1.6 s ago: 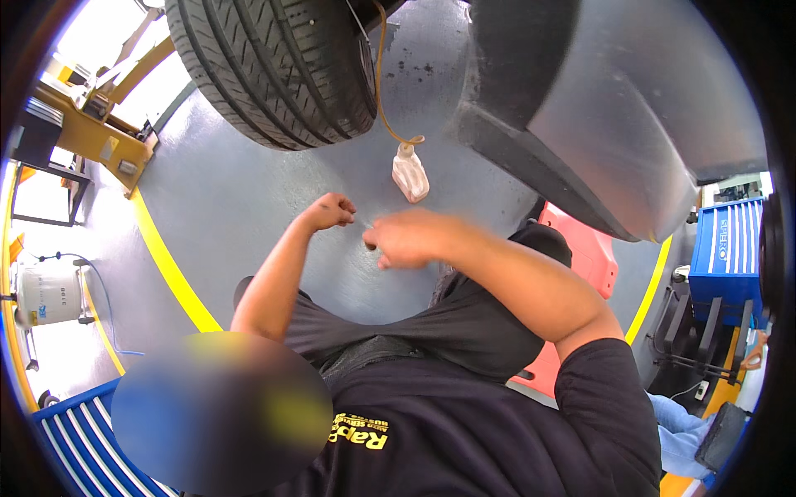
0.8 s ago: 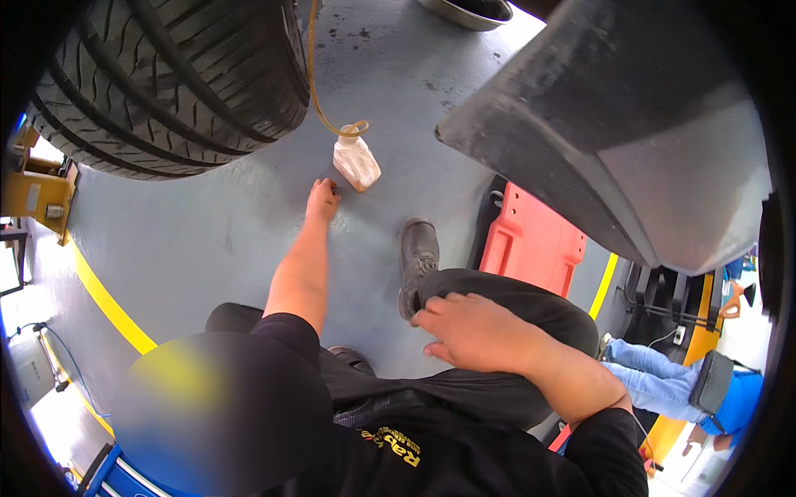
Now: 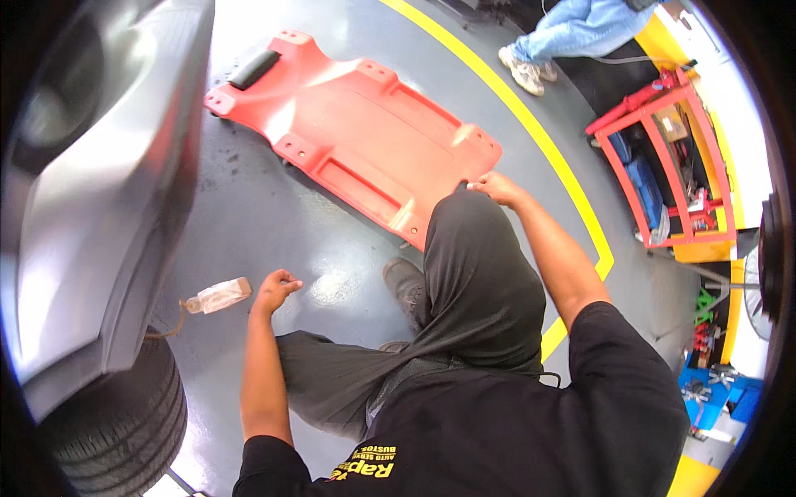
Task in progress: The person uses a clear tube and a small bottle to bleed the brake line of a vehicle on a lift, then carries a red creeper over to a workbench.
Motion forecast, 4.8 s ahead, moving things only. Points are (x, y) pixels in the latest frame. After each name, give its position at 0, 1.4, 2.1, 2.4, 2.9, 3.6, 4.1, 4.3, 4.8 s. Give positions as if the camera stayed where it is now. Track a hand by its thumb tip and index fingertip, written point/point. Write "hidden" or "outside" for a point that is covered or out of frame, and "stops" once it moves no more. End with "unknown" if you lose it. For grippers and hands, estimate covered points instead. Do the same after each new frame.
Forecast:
red mechanic's creeper: (367, 139) (736, 155) hidden (702, 455) (697, 467) hidden hidden hidden hidden
left hand: (301, 279)/(295, 279) (331, 451)/(339, 435) (373, 471)/(372, 442) unknown

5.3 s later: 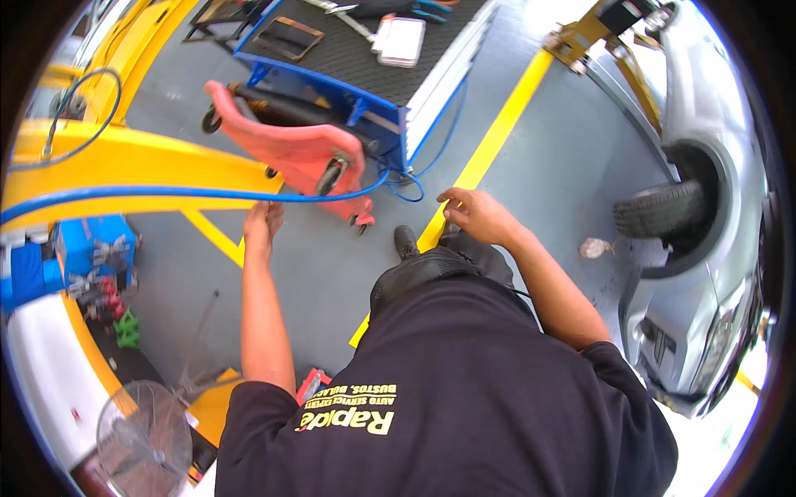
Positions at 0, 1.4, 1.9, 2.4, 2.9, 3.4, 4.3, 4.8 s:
left hand: (260, 205)/(268, 202) (574, 272)/(566, 268) (607, 340)/(604, 335) (612, 372)/(609, 365) (649, 396)/(648, 393) (649, 394)/(648, 394) (728, 399)/(720, 405) (683, 381)/(681, 380)
right hand: (447, 213)/(441, 202) (555, 398)/(549, 397) (546, 419)/(541, 417) (584, 450)/(581, 448) (589, 451)/(586, 450) (617, 451)/(615, 451) (652, 423)/(649, 423) (674, 412)/(672, 411)

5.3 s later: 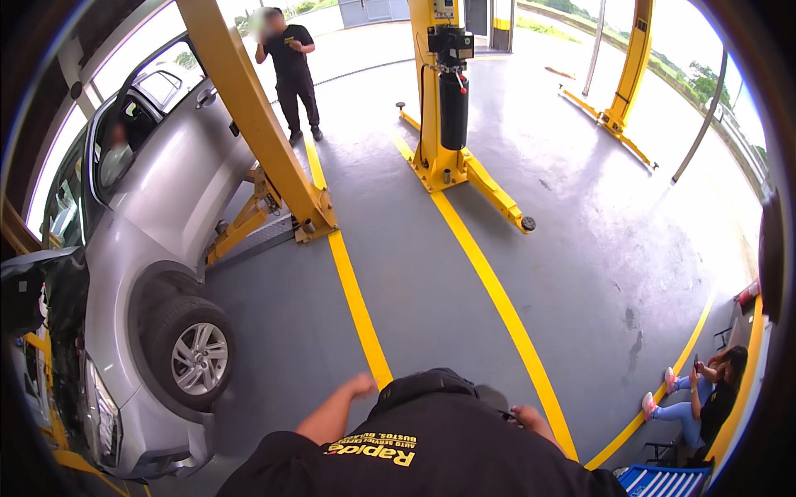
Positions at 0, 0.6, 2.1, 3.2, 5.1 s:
left hand: (377, 380)/(373, 388) (424, 173)/(459, 219) (400, 310)/(403, 316) (505, 326)/(509, 327) (541, 52)/(529, 35)
right hand: (513, 408)/(510, 409) (548, 320)/(545, 324) (479, 228)/(480, 233) (450, 204)/(449, 210) (449, 10)/(439, 0)

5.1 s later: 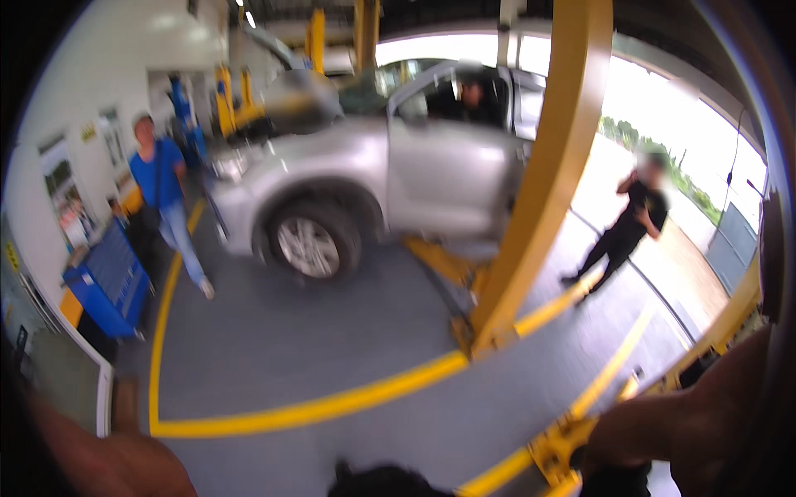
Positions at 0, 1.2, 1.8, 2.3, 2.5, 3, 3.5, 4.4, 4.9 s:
left hand: outside (198, 427)/(187, 395) outside outside outside outside outside outside outside
right hand: (652, 369)/(665, 321) (658, 374)/(654, 344) outside outside outside outside outside outside outside

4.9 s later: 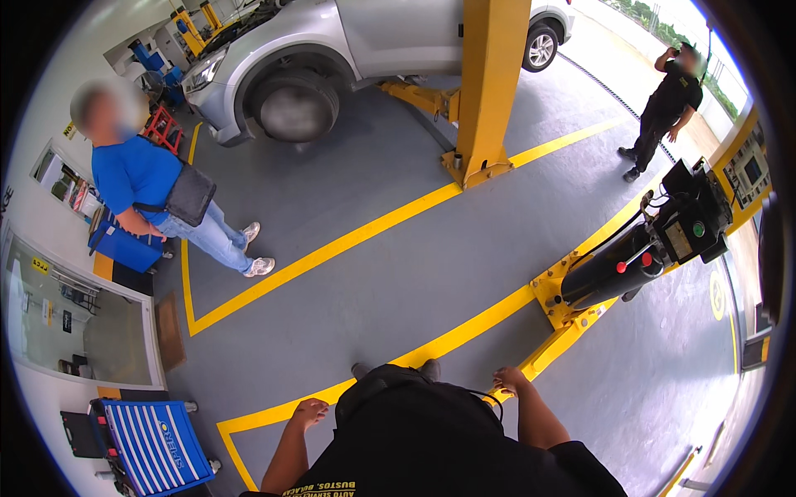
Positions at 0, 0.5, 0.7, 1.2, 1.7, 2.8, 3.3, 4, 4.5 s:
left hand: (324, 404)/(327, 407) (329, 421)/(330, 423) (331, 425)/(332, 427) (336, 416)/(339, 416) (327, 422)/(331, 423) (335, 404)/(338, 404) (333, 405)/(336, 405) (333, 398)/(335, 402) (320, 386)/(323, 387)
right hand: (495, 381)/(494, 379) (488, 378)/(489, 378) (491, 379)/(491, 380) (493, 380)/(493, 381) (492, 393)/(488, 389) (495, 375)/(492, 376) (492, 383)/(492, 378) (495, 398)/(493, 392) (486, 411)/(484, 406)

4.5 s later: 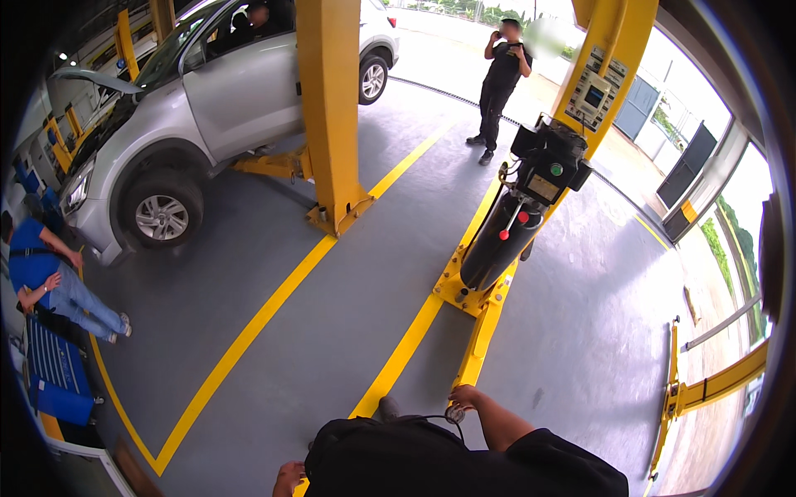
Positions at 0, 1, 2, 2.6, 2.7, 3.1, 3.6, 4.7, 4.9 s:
left hand: (305, 467)/(308, 465) outside (167, 454)/(173, 457) unknown
right hand: (462, 413)/(457, 409) (333, 404)/(333, 406) (197, 341)/(199, 342) (139, 323)/(142, 324) (137, 318)/(140, 320) (117, 285)/(119, 286) (102, 295)/(104, 297) (92, 242)/(93, 244) (88, 239)/(89, 241)

